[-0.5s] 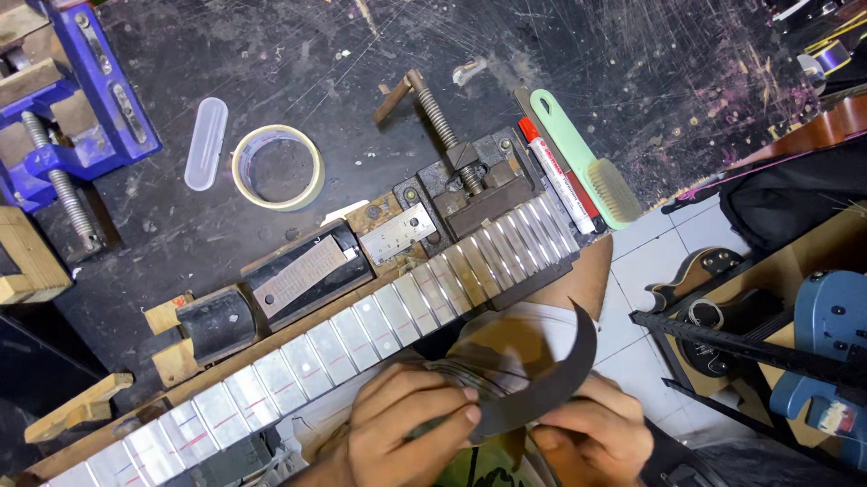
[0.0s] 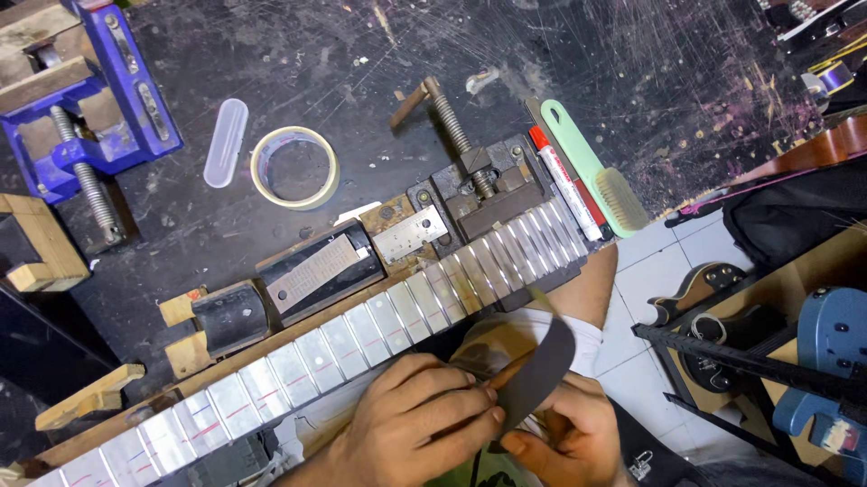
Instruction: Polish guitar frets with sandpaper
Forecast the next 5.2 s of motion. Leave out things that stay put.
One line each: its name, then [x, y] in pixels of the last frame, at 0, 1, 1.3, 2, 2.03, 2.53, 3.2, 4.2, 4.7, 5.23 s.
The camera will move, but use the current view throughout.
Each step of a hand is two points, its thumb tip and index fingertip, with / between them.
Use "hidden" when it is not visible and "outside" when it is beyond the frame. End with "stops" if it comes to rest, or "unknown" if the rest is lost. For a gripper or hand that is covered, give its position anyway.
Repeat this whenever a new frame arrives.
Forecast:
dark gray sandpaper strip: [540, 371] [515, 371] [554, 370] [571, 376] [573, 375] [553, 375] [541, 369] [553, 360] [537, 355] [550, 450]
left hand: [482, 431]/[497, 418] [480, 432]/[481, 429] [479, 441]/[483, 432] [497, 433]/[501, 429] [495, 434]/[502, 429] [495, 429]/[493, 431] [496, 429]/[501, 422] [481, 435]/[486, 412] [475, 443]/[482, 427] [442, 448]/[459, 434]
right hand: [510, 429]/[498, 399] [507, 430]/[495, 401] [502, 435]/[486, 388] [515, 443]/[498, 387] [516, 442]/[498, 386] [498, 441]/[495, 391] [503, 430]/[493, 386] [493, 435]/[480, 420] [509, 420]/[498, 425] [545, 462]/[521, 444]

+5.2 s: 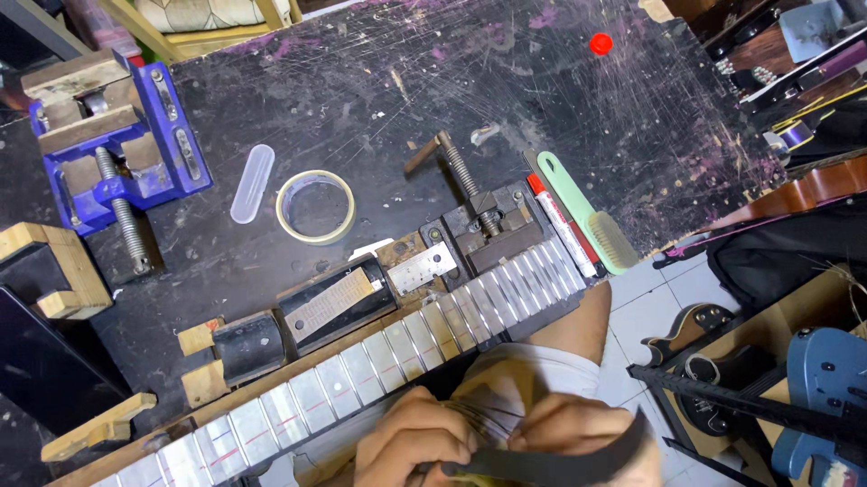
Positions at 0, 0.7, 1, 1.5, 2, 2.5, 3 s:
dark gray sandpaper strip: [558, 467] [460, 481] outside outside outside [504, 486] hidden
left hand: [461, 461]/[473, 452] outside/[475, 486] outside outside outside [490, 456]/[477, 461] [470, 440]/[461, 437]
right hand: [553, 479]/[530, 466] outside/[486, 483] outside outside outside [498, 448]/[492, 459] [478, 433]/[490, 438]

